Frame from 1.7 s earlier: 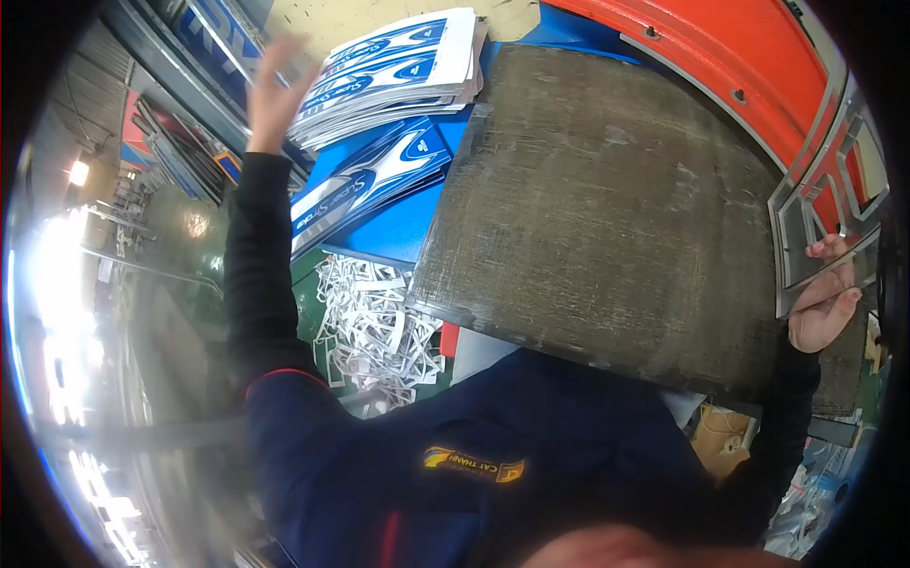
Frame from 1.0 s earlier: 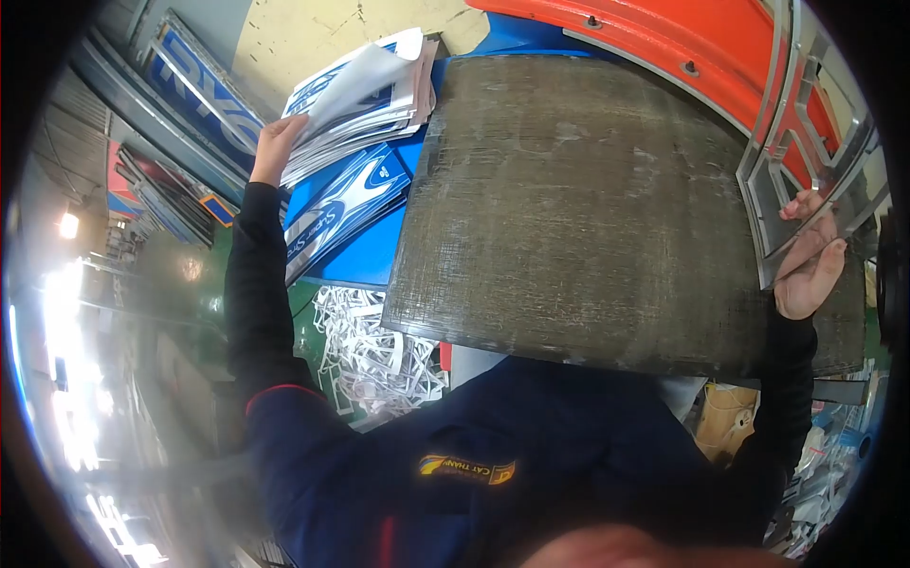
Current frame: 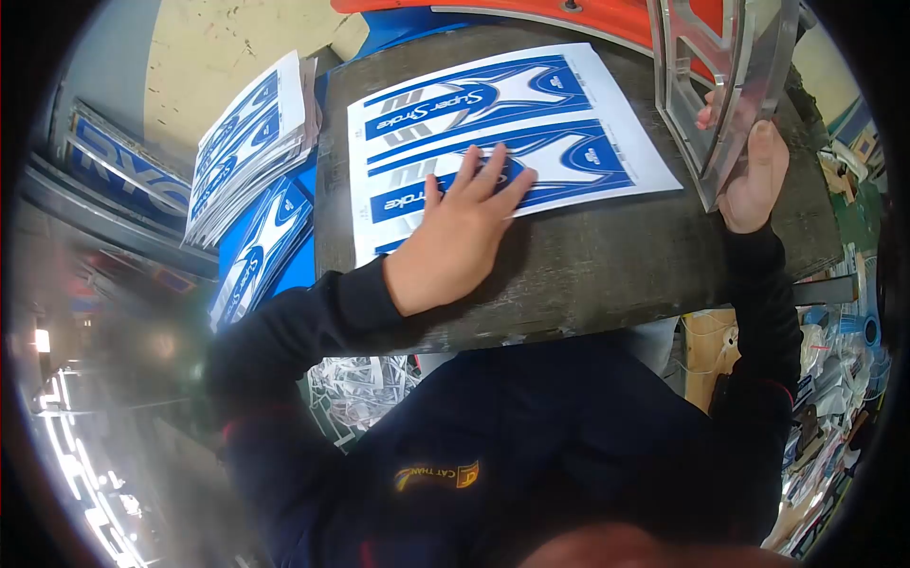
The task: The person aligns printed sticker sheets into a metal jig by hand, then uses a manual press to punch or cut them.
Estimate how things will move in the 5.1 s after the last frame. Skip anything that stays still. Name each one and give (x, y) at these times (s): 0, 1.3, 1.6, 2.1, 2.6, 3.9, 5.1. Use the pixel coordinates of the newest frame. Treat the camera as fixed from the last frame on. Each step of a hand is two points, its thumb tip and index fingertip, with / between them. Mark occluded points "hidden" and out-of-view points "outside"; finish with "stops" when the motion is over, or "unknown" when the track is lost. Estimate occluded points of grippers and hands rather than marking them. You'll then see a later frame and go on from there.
clear acrylic and metal cutting jig: (718, 82) (472, 190) (467, 193) (478, 195) (513, 191) (513, 190) (501, 192)
left hand: (498, 217)/(528, 175) (386, 290)/(351, 188) (388, 290)/(355, 191) stops
right hand: (764, 121)/(715, 103) (539, 253)/(555, 189) (541, 255)/(555, 191) (600, 241)/(572, 131) (648, 233)/(642, 147) (647, 236)/(638, 152) (642, 239)/(644, 147)

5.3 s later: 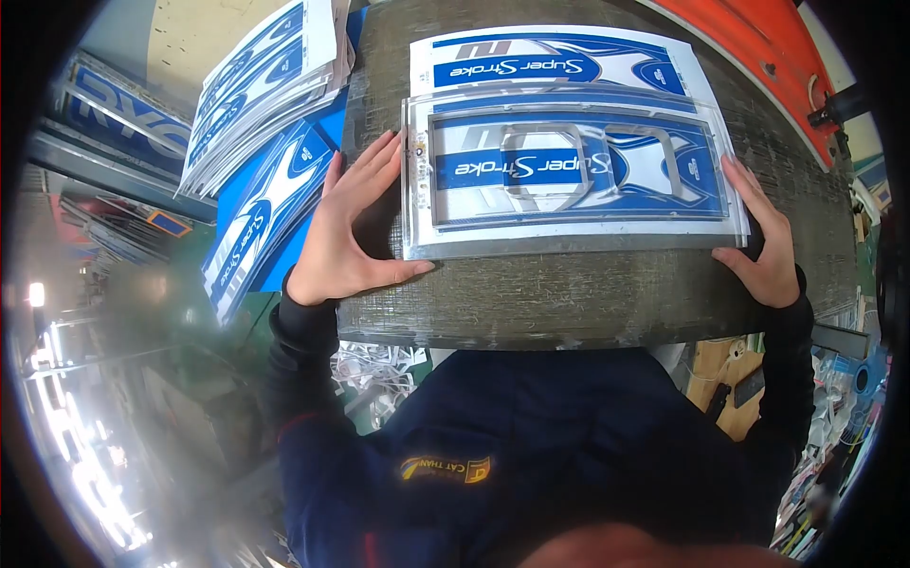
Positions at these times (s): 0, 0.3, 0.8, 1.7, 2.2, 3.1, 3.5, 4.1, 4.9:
orange press swing head with handles: (761, 50) (761, 50) (746, 40) (759, 269) (642, 176) (620, 151) (595, 111) (690, 67) hidden
left hand: (423, 272)/(407, 144) (401, 255)/(377, 136) (408, 247)/(410, 176) unknown

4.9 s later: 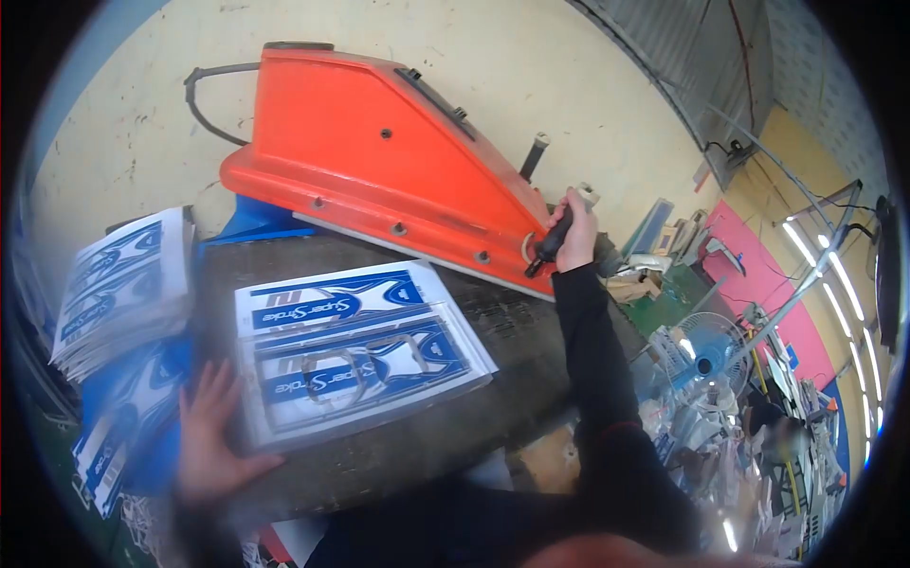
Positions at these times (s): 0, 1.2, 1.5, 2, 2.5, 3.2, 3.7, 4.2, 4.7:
clear acrylic and metal cutting jig: (363, 372) (342, 355) (338, 333) (495, 282) (491, 290) (505, 259) (482, 253) (493, 278) (371, 322)
orange press swing head with handles: (391, 149) (402, 238) stops
blue and white printed sticker sheet: (355, 341) (355, 341) (350, 342) (355, 334) (360, 331) (342, 343) (338, 343) (373, 366) (379, 387)
blue Super Stroke sticker cutout: hidden hidden hidden (355, 360) (374, 359) (34, 278) (137, 418) stops
left hand: (282, 468)/(236, 379) (278, 430)/(244, 365) (267, 433)/(263, 422) (296, 342)/(276, 316) (355, 351)/(362, 323) (44, 332)/(45, 315) (157, 359)/(145, 323) (281, 380)/(280, 334) (283, 419)/(264, 349)
right hand: (573, 189)/(565, 201) (418, 412)/(414, 365) (417, 399)/(418, 351) (507, 343)/(472, 316) (509, 345)/(474, 316) (518, 342)/(485, 310) (501, 348)/(478, 311) (515, 348)/(509, 311) (441, 375)/(442, 330)

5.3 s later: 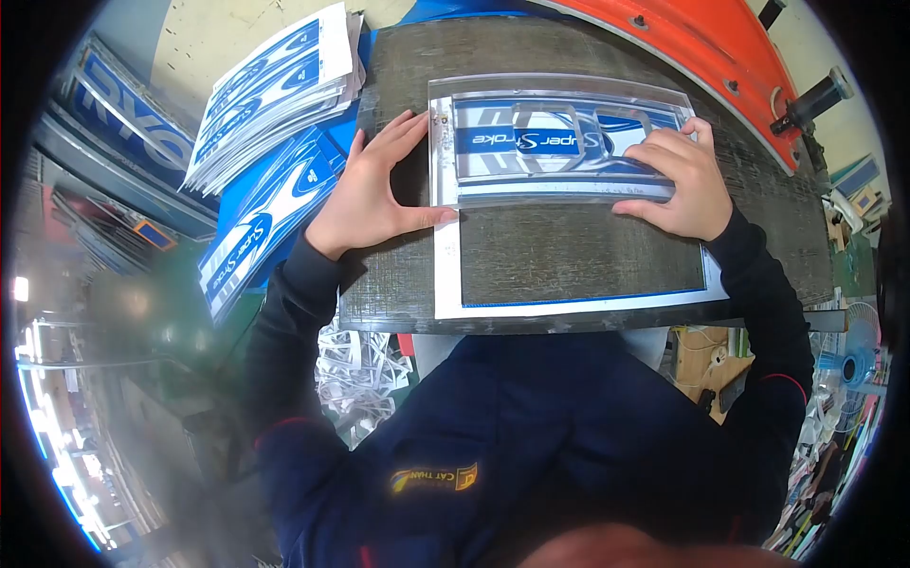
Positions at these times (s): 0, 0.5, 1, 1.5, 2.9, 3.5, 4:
clear acrylic and metal cutting jig: (562, 142) (562, 140) (616, 147) (621, 148) (596, 133) (575, 129) (567, 139)
left hand: (450, 225)/(425, 119) (450, 224)/(429, 122) (447, 221)/(436, 121) (455, 221)/(437, 119) (446, 223)/(434, 118) (443, 225)/(434, 119) (418, 186)/(405, 98)
right hand: (625, 212)/(636, 156) (632, 214)/(636, 147) (685, 210)/(697, 142) (686, 216)/(696, 146) (693, 217)/(694, 145) (692, 216)/(697, 144) (816, 70)/(812, 73)

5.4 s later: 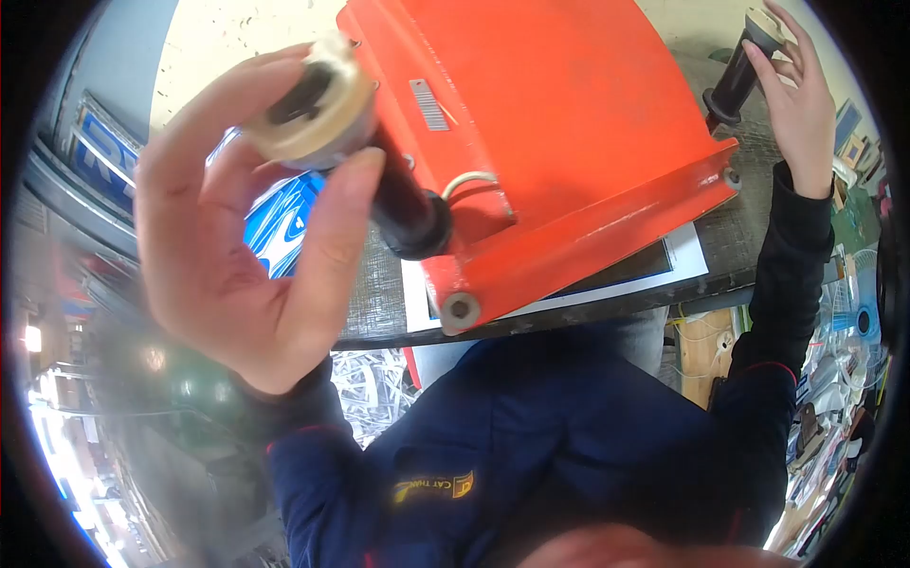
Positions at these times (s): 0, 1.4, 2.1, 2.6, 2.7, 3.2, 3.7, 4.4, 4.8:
clear acrylic and metal cutting jig: (494, 156) (494, 156) (494, 156) (494, 156) (494, 156) (494, 156) (482, 157) (619, 76) (651, 78)
orange press swing head with handles: (547, 135) (521, 134) (551, 61) (598, 30) (605, 30) (550, 17) stops
left hand: (352, 156)/(271, 51) (361, 257)/(363, 168) (414, 244)/(365, 149) (417, 246)/(371, 150) (417, 247)/(371, 152) (416, 246)/(374, 152) (415, 248)/(371, 150) (418, 212)/(396, 137) (452, 165)/(438, 140)

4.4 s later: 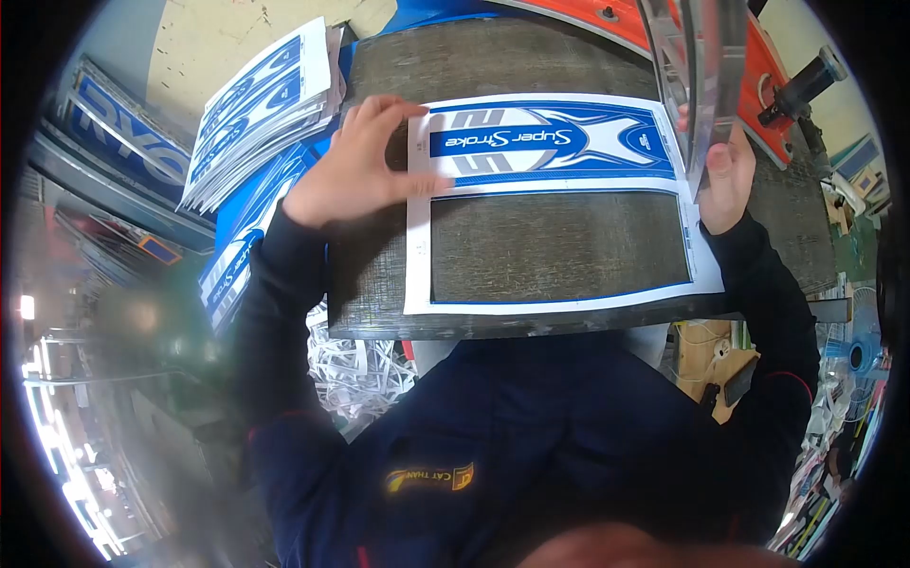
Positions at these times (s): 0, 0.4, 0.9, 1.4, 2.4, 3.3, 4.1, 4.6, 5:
clear acrylic and metal cutting jig: (700, 85) (741, 96) (762, 99) (775, 105) (772, 127) (724, 61) (755, 76) (755, 66) (763, 64)
blue and white printed sticker sheet: (557, 190) (557, 190) (557, 190) (557, 190) (557, 190) (557, 190) (126, 186) (185, 232) hidden
blue Super Stroke sticker cutout: (552, 145) (557, 141) (567, 140) (573, 135) (608, 176) (257, 232) stops
left hand: (435, 192)/(416, 104) (476, 142)/(462, 112) (481, 145)/(471, 106) (593, 120)/(588, 97) (567, 175)/(578, 170) (239, 214)/(231, 199) unknown
right hand: (721, 144)/(691, 109) (739, 147)/(703, 109) (743, 147)/(707, 107) (740, 143)/(708, 107) (740, 143)/(708, 106) (742, 146)/(708, 103) (788, 156)/(757, 104) (783, 152)/(749, 101) (779, 148)/(743, 101)

